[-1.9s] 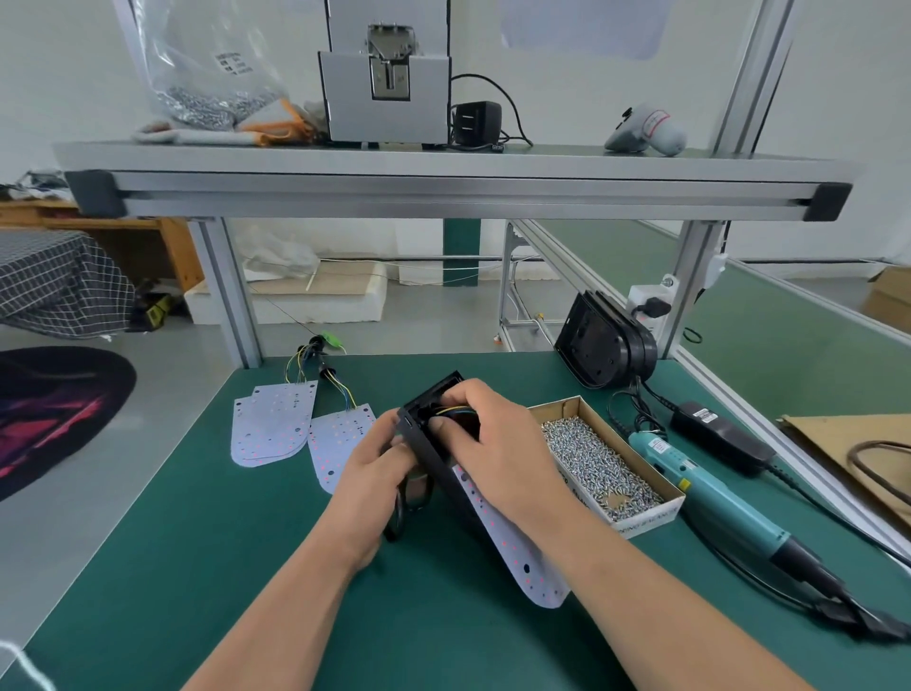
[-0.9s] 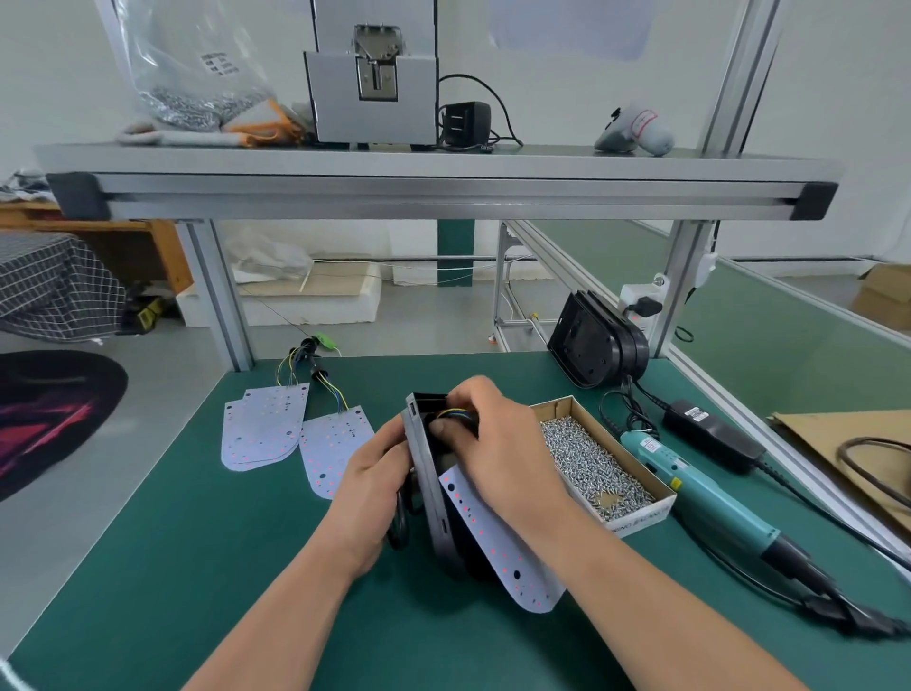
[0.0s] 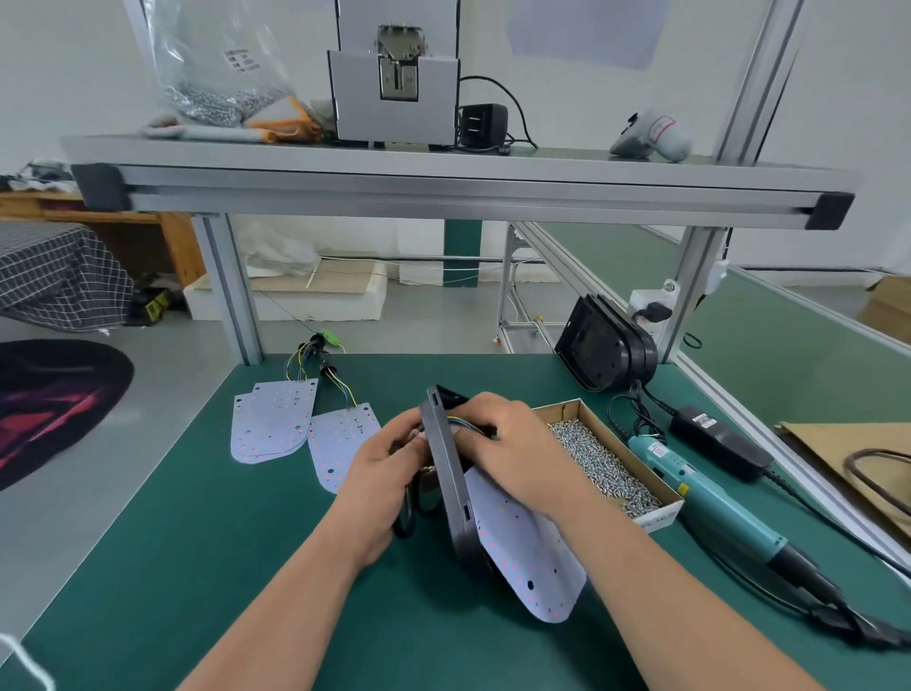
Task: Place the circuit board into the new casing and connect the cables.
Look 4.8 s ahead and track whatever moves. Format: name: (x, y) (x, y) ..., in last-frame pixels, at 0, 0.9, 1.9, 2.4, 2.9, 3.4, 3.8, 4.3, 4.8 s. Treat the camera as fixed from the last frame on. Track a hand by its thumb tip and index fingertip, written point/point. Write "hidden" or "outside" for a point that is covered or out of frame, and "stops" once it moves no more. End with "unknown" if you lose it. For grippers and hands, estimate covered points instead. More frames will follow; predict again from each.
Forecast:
black plastic casing: (455, 484) (454, 472) (456, 481) (458, 476) (480, 465) (477, 464) (479, 467) (477, 462) (483, 468)
white LED circuit board: (521, 544) (524, 533) (502, 497) (516, 476) (501, 465) (497, 464) (507, 470) (496, 463) (498, 472)
black cable with white connector: (404, 521) (409, 511) (420, 543) (421, 541) (435, 561) (440, 563) stops
left hand: (437, 430)/(453, 411) (431, 421)/(445, 413) (431, 445)/(441, 419) (445, 438)/(437, 407) (475, 463)/(464, 418) (473, 474)/(461, 417) stops
right hand: (444, 429)/(433, 428) (488, 424)/(490, 450) (485, 443)/(484, 416) (510, 414)/(521, 406) (525, 403)/(537, 413) (531, 399)/(534, 405) (535, 398)/(530, 408) (532, 396)/(529, 403) (514, 419)/(518, 392)

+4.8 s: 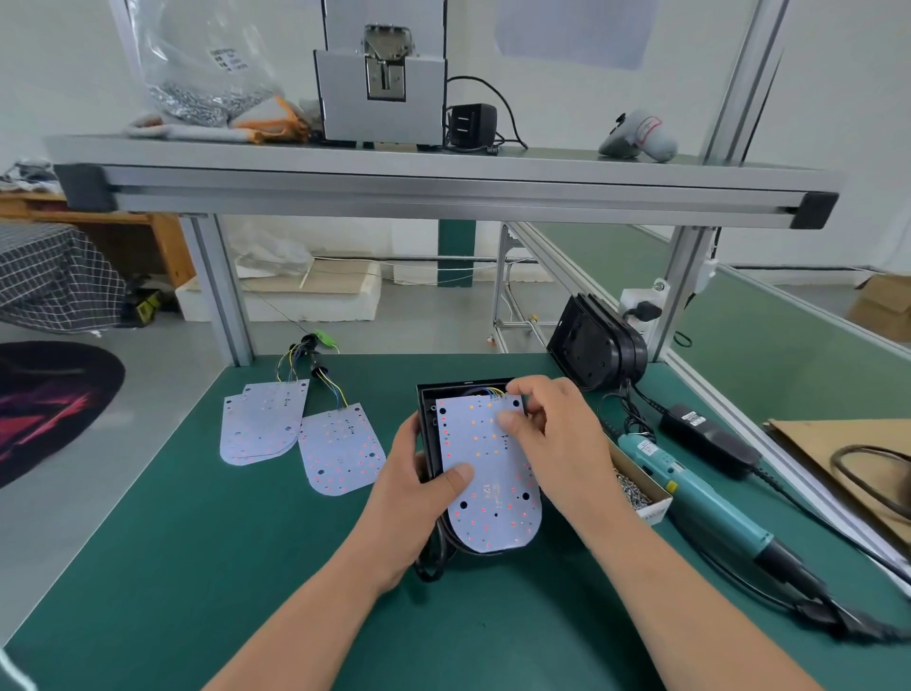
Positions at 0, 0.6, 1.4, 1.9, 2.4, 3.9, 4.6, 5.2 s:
black plastic casing: (473, 467) (486, 471) (490, 471) (492, 469) (491, 439) (519, 453) (498, 485) (489, 538)
white LED circuit board: (488, 472) (489, 475) (489, 473) (490, 470) (491, 441) (518, 457) (497, 490) (488, 542)
black cable with white connector: (430, 568) (429, 573) (434, 570) (424, 572) (432, 572) (380, 560) (374, 541) (379, 566)
left hand: (469, 472)/(449, 415) (482, 472)/(460, 411) (465, 471)/(456, 409) (472, 480)/(464, 425) (467, 498)/(464, 460) (455, 467)/(451, 438) (397, 438)/(390, 452) (449, 463)/(447, 448)
right hand: (503, 418)/(507, 391) (502, 413)/(512, 393) (500, 408)/(506, 400) (503, 432)/(506, 397) (500, 438)/(506, 398) (530, 414)/(522, 408) (504, 438)/(496, 429) (491, 480)/(499, 432)

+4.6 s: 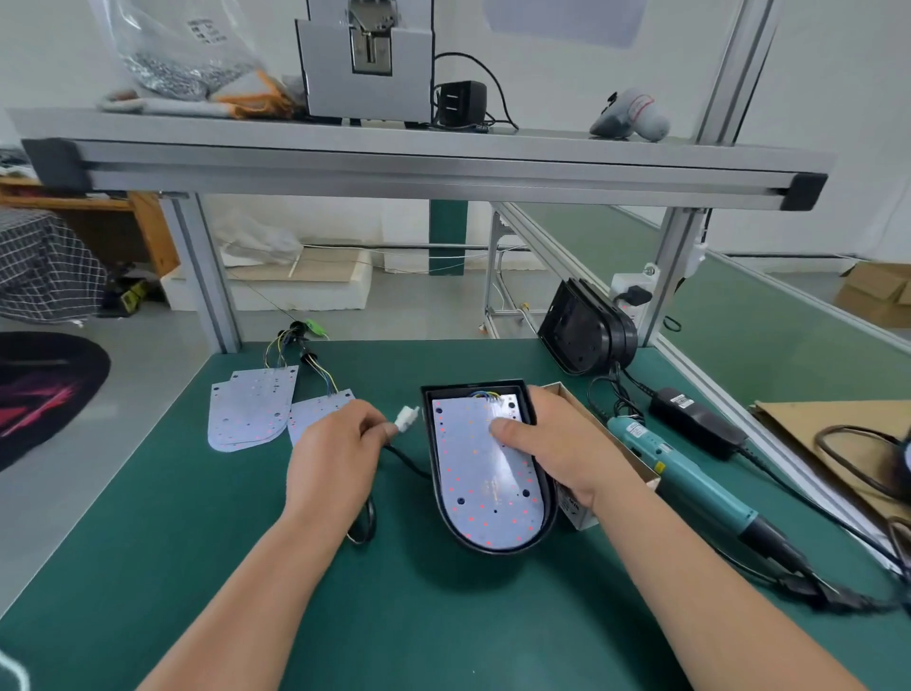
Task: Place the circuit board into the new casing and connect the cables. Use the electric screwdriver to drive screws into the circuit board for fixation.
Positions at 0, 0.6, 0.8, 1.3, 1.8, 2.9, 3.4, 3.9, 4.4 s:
black plastic casing: (488, 464) (479, 515) (479, 528) (486, 532) (498, 532) (498, 575) stops
white LED circuit board: (487, 470) (479, 521) (481, 533) (486, 536) (495, 536) (497, 580) stops
black cable with white connector: (364, 524) (389, 497) stops
teal electric screwdriver: (705, 494) (705, 494) (705, 494) (705, 494) (698, 478) (743, 425) (743, 426) (744, 427) (731, 427)
left hand: (387, 423)/(381, 437) (439, 446)/(438, 432) (449, 484)/(438, 461) (453, 479)/(455, 455) (455, 451)/(455, 421) (558, 449)/(577, 459) (578, 446)/(580, 459) (558, 435)/(574, 447) (518, 388)/(530, 403)
right hand: (495, 421)/(487, 412) (482, 463)/(490, 415) (479, 477)/(499, 444) (633, 413)/(616, 416) (668, 491)/(679, 472) (712, 399)/(686, 401) (709, 404)/(685, 398) (707, 405)/(686, 397) (703, 398)/(677, 392)

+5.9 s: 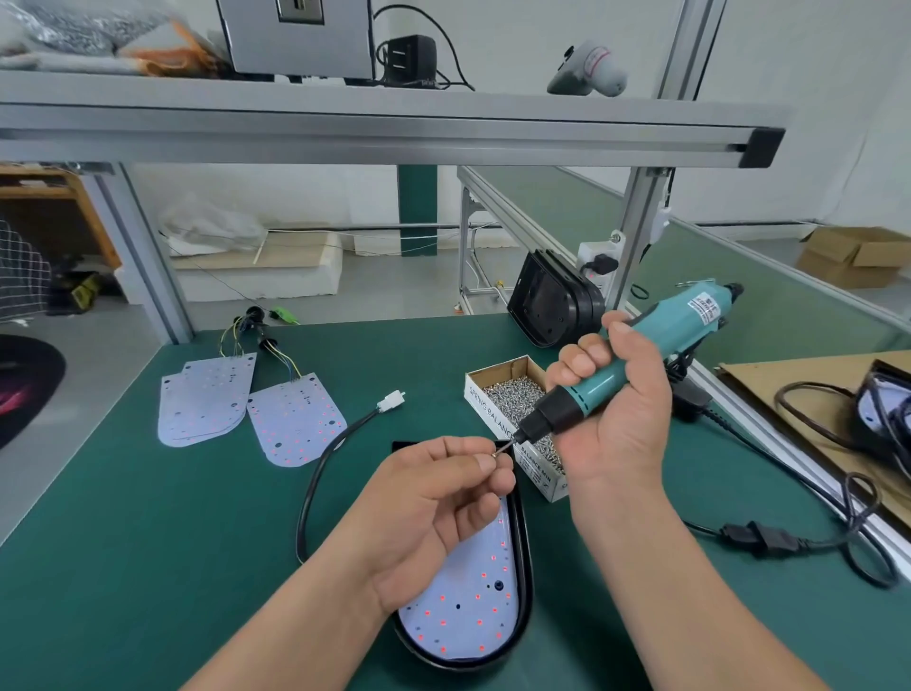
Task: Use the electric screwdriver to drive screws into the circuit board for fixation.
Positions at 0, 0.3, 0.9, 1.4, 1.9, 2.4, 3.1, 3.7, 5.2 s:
black plastic casing: (463, 556) (463, 556) (463, 556) (463, 556) (463, 556) (464, 544) (463, 544) (464, 545) (477, 523)
white LED circuit board: (460, 563) (460, 563) (460, 563) (460, 563) (460, 563) (461, 549) (458, 550) (458, 550) (475, 528)
teal electric screwdriver: (631, 360) (628, 356) (617, 370) (621, 371) (635, 371) (629, 370) (602, 369) (586, 360) (609, 372)
small silver screw: (495, 454) (499, 456) (494, 450) (496, 451) (506, 454) (507, 460) (502, 483) (496, 489) hidden
left hand: (494, 471)/(494, 454) (492, 472)/(493, 459) (484, 464)/(487, 450) (484, 477)/(488, 451) (412, 421)/(399, 449) (454, 497)/(468, 466) (446, 496)/(462, 472) (448, 494)/(462, 474) (377, 427)/(393, 410)
right hand: (598, 326)/(607, 322) (595, 323)/(601, 320) (594, 329)/(595, 340) (599, 330)/(601, 343) (602, 335)/(609, 345) (596, 338)/(604, 343) (555, 359)/(564, 351) (527, 364)/(536, 357) (575, 342)/(577, 343)

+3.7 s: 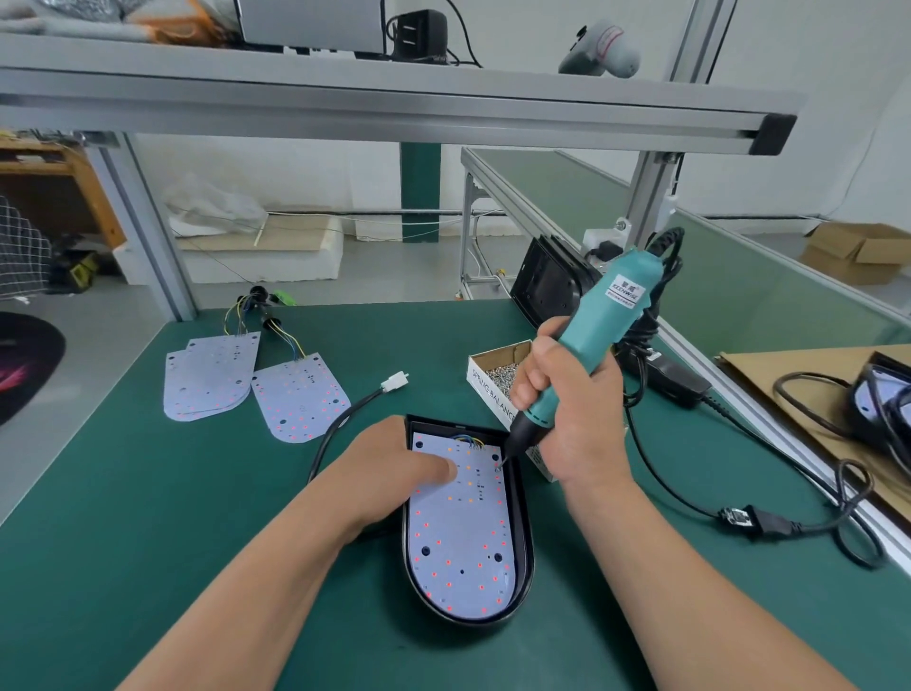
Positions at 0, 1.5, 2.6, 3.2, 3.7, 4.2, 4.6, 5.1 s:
black plastic casing: (467, 519) (480, 498) stops
white LED circuit board: (461, 523) (477, 502) stops
teal electric screwdriver: (591, 342) (613, 355) (636, 349) (620, 347) (597, 350) (603, 357) (606, 353) (613, 345)
left hand: (452, 470)/(465, 452) (382, 405)/(398, 388) (463, 441)/(471, 428) (472, 458)/(484, 441) (454, 444)/(481, 431) (465, 443)/(490, 409) (460, 445)/(481, 438) (472, 449)/(488, 430)
right hand: (533, 345)/(541, 338) (580, 324)/(582, 325) (615, 310)/(613, 310) (590, 311)/(587, 311) (583, 311)/(569, 325) (598, 314)/(579, 326) (597, 311)/(581, 321) (596, 308)/(587, 317)

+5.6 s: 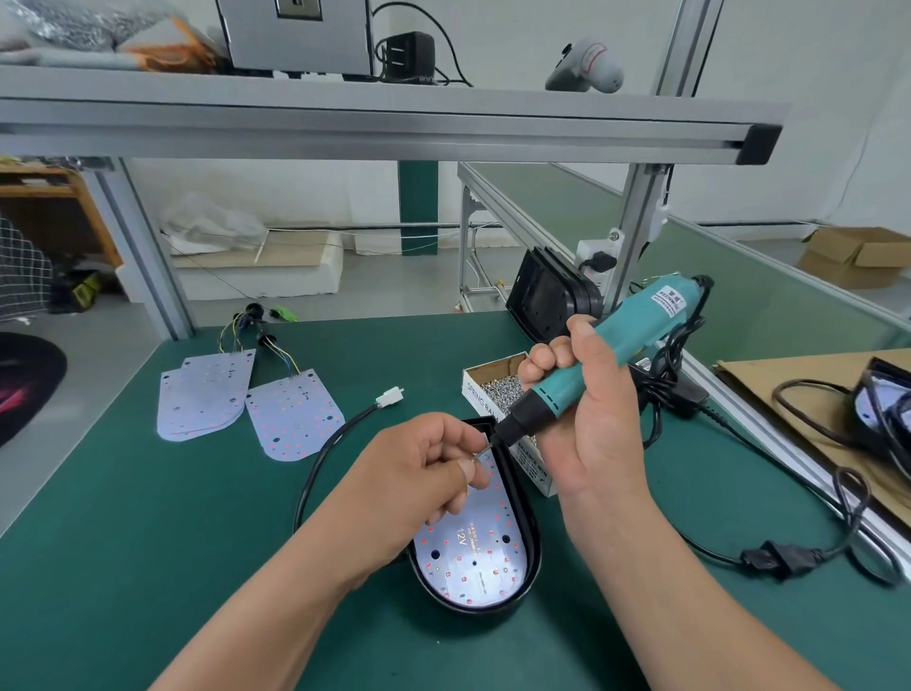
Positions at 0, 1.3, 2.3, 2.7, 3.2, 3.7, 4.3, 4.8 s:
small silver screw: (475, 456) (471, 449) (473, 448) (471, 445) (471, 448) (469, 452) (467, 436) (468, 435)
left hand: (460, 472)/(479, 451) (452, 458)/(475, 442) (461, 460)/(470, 449) (456, 456)/(465, 446) (458, 461)/(467, 451) (463, 464)/(469, 452) (460, 448)/(466, 437) (444, 445)/(454, 431)
right hand: (568, 324)/(571, 333) (572, 327)/(572, 337) (584, 319)/(581, 327) (580, 320)/(578, 321) (582, 322)/(582, 321) (572, 323)/(566, 309) (596, 321)/(573, 325) (607, 317)/(590, 323)

